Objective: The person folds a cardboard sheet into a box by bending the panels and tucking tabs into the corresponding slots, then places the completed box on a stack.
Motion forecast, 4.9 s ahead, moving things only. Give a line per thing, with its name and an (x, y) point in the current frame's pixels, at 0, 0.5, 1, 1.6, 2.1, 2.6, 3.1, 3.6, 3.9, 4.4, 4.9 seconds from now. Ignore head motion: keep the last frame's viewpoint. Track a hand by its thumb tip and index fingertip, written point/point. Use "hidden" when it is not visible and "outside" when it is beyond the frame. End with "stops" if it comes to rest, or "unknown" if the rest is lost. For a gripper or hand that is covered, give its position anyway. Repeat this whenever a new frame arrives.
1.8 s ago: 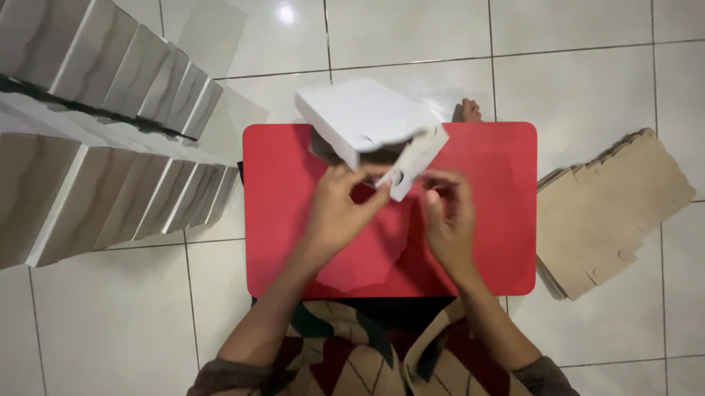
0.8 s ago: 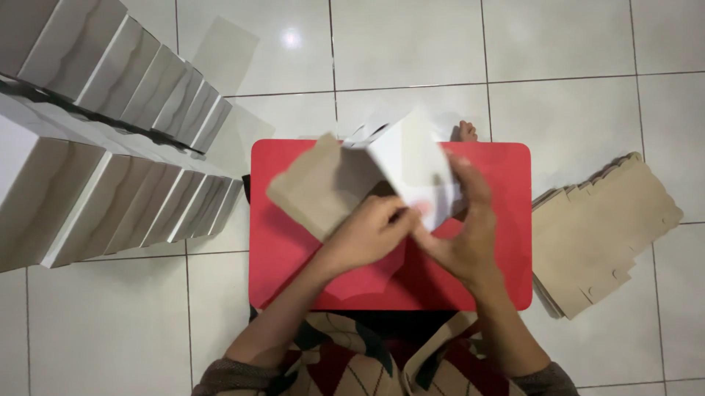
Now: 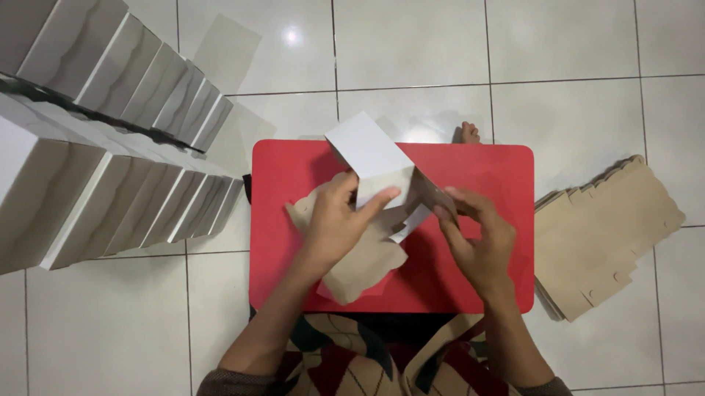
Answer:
white cardboard box: (374, 181) (367, 161) (373, 155) (364, 159) (352, 156) (344, 165) (345, 166) (345, 174) (348, 178) stops
left hand: (394, 196)/(373, 196) (389, 181)/(389, 181) (393, 196)/(396, 185) (383, 200)/(389, 177) (385, 223)/(386, 174) (388, 215)/(367, 166) (383, 202)/(365, 192) (383, 209)/(367, 193) (388, 211)/(380, 197) (397, 208)/(383, 188) (400, 205)/(398, 206)
right hand: (440, 206)/(449, 188) (419, 189)/(425, 184) (405, 190)/(409, 197) (395, 198)/(404, 193) (389, 202)/(418, 175) (391, 203)/(404, 190) (398, 198)/(400, 197) (400, 206)/(400, 206) (407, 210)/(407, 210) stops

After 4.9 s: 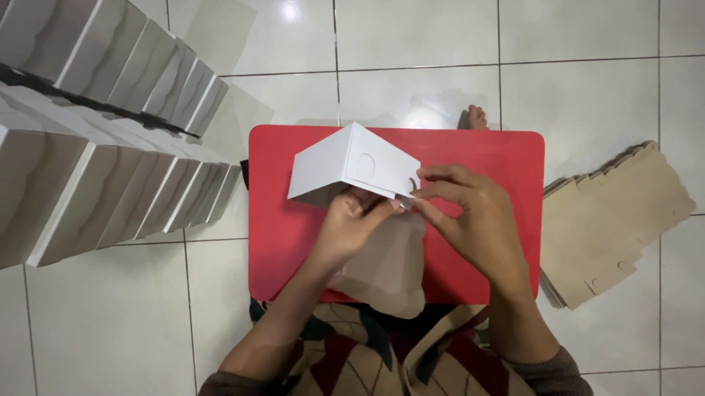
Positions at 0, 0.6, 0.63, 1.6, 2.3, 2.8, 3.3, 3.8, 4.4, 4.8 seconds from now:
white cardboard box: (355, 167) (359, 157) (359, 156) (363, 154) (404, 203) (374, 167) (355, 156) (348, 159) stops
left hand: (405, 197)/(402, 198) (410, 194)/(399, 178) (410, 193)/(397, 178) (398, 216)/(386, 228) (360, 197)/(370, 193) (434, 219)/(423, 198) (405, 202)/(400, 197) (396, 193)/(398, 187) (402, 196)/(407, 185) (405, 207)/(407, 188)
right hand: (415, 199)/(415, 200) (418, 204)/(421, 199) (417, 204)/(420, 199) (474, 188)/(445, 171) (441, 192)/(448, 174) (426, 181)/(429, 177) (421, 201)/(428, 199) (405, 194)/(412, 197) (407, 191)/(412, 193) (400, 193)/(411, 190)

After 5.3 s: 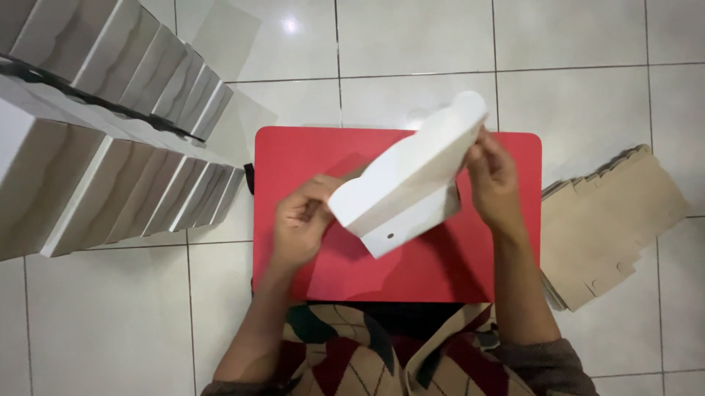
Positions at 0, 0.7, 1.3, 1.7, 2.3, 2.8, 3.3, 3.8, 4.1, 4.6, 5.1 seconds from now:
white cardboard box: (405, 187) (447, 153) (447, 165) (445, 159) (440, 153) (439, 154) (436, 152) (422, 166) (431, 196) (419, 201) (399, 191)
left hand: (341, 198)/(343, 201) (398, 183)/(390, 188) (394, 198)/(398, 177) (394, 222)/(401, 194) (396, 224)/(405, 193) (399, 227)/(408, 197) (402, 226)/(406, 199) (399, 227)/(403, 196) (355, 249)/(367, 210) (390, 249)/(384, 210) (422, 265)/(403, 244)
right hand: (477, 144)/(466, 123) (427, 196)/(425, 188) (425, 209)/(422, 212) (421, 205)/(421, 210) (424, 201)/(421, 208) (418, 199)/(418, 212) (417, 206)/(414, 203) (433, 200)/(432, 188) (508, 159)/(517, 153) (486, 216)/(514, 178) (434, 232)/(446, 197)

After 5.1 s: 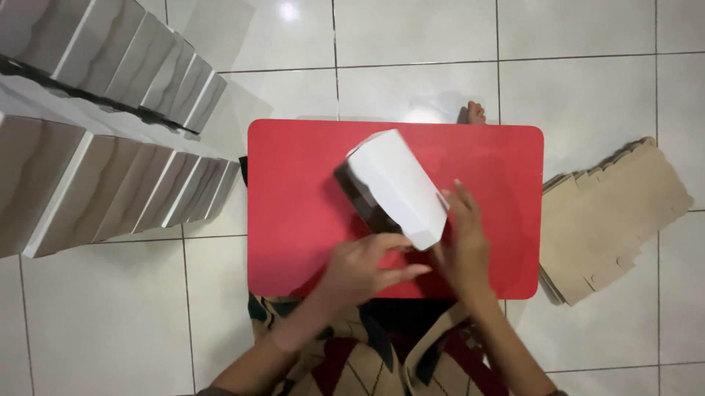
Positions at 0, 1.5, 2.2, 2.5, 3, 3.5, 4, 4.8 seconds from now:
white cardboard box: (394, 189) (397, 204) (394, 197) (391, 194) (373, 192) (299, 133) (181, 18) (202, 41)
left hand: (418, 266)/(398, 245) (379, 228)/(341, 168) (377, 229)/(366, 177) (376, 228)/(359, 174) (352, 207)/(341, 169) (320, 164)/(295, 132) (235, 89)/(214, 71) (250, 96)/(226, 82)
right hand: (431, 231)/(443, 195) (445, 213)/(451, 175) (428, 232)/(445, 182) (430, 230)/(443, 187) (434, 213)/(439, 180) (401, 149)/(395, 130) (272, 43)/(258, 29) (288, 62)/(293, 50)

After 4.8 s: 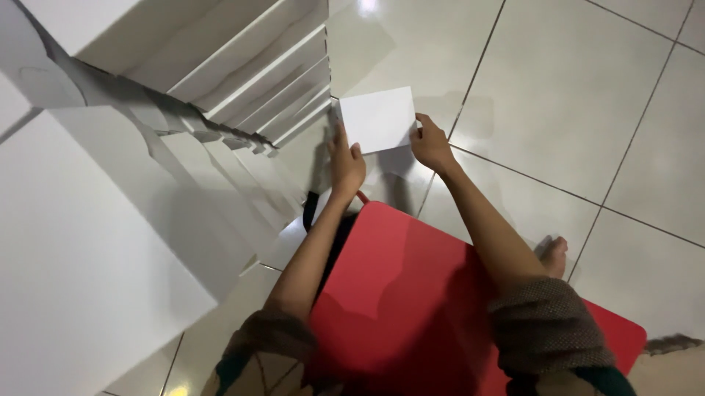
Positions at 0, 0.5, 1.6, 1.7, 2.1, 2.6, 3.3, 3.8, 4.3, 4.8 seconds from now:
white cardboard box: (377, 121) (350, 123) stops
flat die-cut cardboard sheet: (672, 372) (672, 372) (672, 372) (672, 372) (672, 372) (658, 374) (675, 378) outside (460, 364) (463, 329)
left hand: (358, 148)/(339, 124) (366, 228)/(367, 209) (426, 233)/(427, 222) (431, 232)/(435, 220) (528, 290)/(548, 286) (565, 360)/(588, 364) (615, 368)/(607, 372) outside outside/(386, 391) (393, 361)/(384, 340)
right hand: (414, 132)/(420, 119) (472, 269)/(471, 249) (478, 291)/(492, 273) (491, 302)/(514, 286) outside outside/(582, 384) outside outside outside (535, 371)/(570, 358)

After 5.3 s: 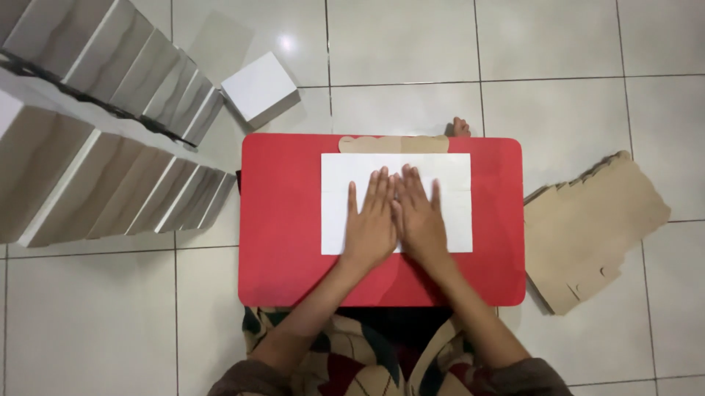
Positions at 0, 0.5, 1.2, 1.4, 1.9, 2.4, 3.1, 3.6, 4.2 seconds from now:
flat die-cut cardboard sheet: (397, 198) (397, 191) (398, 196) (399, 196) (400, 198) (397, 194) (415, 192) (391, 193) (390, 176)
left hand: (398, 214)/(391, 177) (390, 203)/(390, 170) (372, 178)/(387, 135) (392, 185)/(395, 156) (389, 189)/(375, 152) (354, 184)/(320, 156) (333, 216)/(332, 218) (317, 254)/(305, 234) (346, 257)/(360, 194)
right hand: (397, 202)/(401, 174) (403, 203)/(403, 174) (425, 193)/(415, 137) (415, 191)/(404, 159) (413, 186)/(421, 157) (450, 185)/(469, 162) (504, 220)/(513, 214) (525, 250)/(497, 212) (401, 277)/(407, 219)

